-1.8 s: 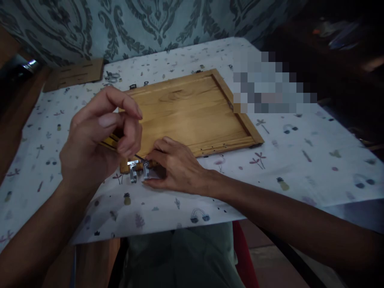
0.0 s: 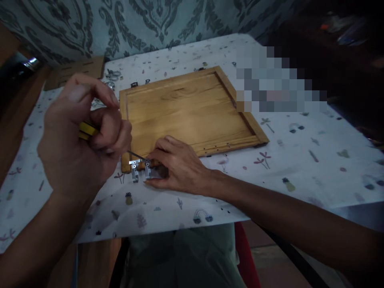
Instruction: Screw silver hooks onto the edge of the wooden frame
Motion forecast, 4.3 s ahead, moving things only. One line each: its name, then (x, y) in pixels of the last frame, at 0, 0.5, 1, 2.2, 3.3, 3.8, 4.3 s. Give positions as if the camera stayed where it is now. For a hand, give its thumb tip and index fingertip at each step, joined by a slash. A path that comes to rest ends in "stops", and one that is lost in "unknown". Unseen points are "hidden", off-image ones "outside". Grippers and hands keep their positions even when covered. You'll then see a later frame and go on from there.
yellow and black screwdriver: (93, 134) (100, 136) (113, 146) (111, 139) (113, 139) (93, 137) (109, 136)
left hand: (91, 95)/(109, 107) (100, 99)/(116, 113) (126, 118)/(141, 125) (127, 115)/(141, 117) (124, 97)/(132, 113) (101, 87)/(113, 109) (139, 119)/(141, 127)

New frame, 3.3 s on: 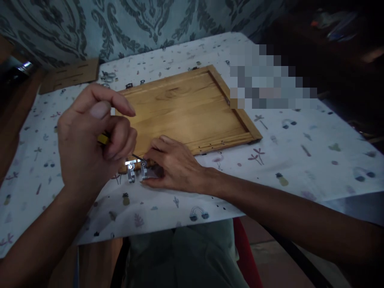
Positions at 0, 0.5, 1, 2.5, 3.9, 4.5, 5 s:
yellow and black screwdriver: (104, 140) (84, 139) (102, 138) (101, 144) (115, 140) (117, 135) (113, 130)
left hand: (114, 100)/(122, 114) (91, 90)/(103, 111) (131, 120)/(133, 128) (118, 115)/(128, 118) (132, 107)/(139, 132) unknown

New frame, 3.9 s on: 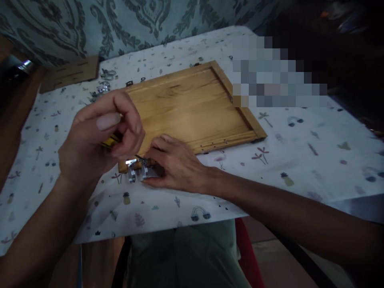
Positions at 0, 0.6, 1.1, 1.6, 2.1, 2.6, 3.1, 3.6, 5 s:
yellow and black screwdriver: (113, 140) (114, 135) (111, 129) (106, 128) (102, 127) (113, 149) (131, 157) (136, 157) hidden

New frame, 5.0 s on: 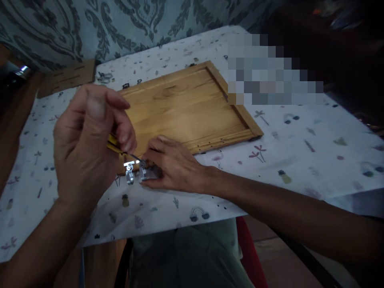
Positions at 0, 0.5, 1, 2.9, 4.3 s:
yellow and black screwdriver: hidden (114, 146) (111, 142) (89, 140) (132, 159)

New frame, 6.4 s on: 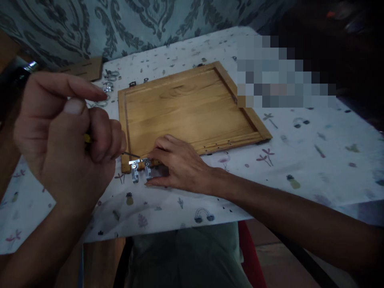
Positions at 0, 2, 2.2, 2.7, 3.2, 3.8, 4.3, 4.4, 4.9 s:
yellow and black screwdriver: (89, 138) (69, 129) (88, 137) hidden hidden (64, 148) (70, 145) stops
left hand: (82, 87)/(68, 109) (44, 68)/(45, 82) (46, 80)/(45, 76) (60, 89)/(70, 80) unknown
right hand: (143, 187)/(150, 161) (178, 141)/(169, 154) (186, 133)/(181, 144) (201, 122)/(194, 127) (206, 116)/(198, 121) (201, 119)/(194, 125) (198, 120)/(193, 126) (198, 120)/(193, 126) (197, 123)/(192, 129)

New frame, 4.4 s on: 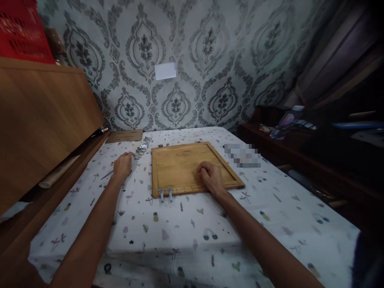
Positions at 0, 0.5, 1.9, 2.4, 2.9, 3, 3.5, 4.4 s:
silver hook: hidden (131, 157) (136, 150) (175, 243) (181, 219) (187, 204) (181, 190) (180, 192)
left hand: (135, 161)/(132, 156) (133, 159)/(130, 155) (136, 150)/(135, 152) (172, 236)/(165, 249) (179, 204)/(180, 206) (173, 183)/(175, 184) (166, 179)/(174, 184) (170, 186)/(176, 193)
right hand: (202, 171)/(199, 174) (201, 172)/(198, 176) (201, 174)/(196, 177) (181, 256)/(177, 248) (183, 228)/(186, 241) (187, 207)/(191, 221) (180, 194)/(183, 203) (179, 198)/(180, 208)

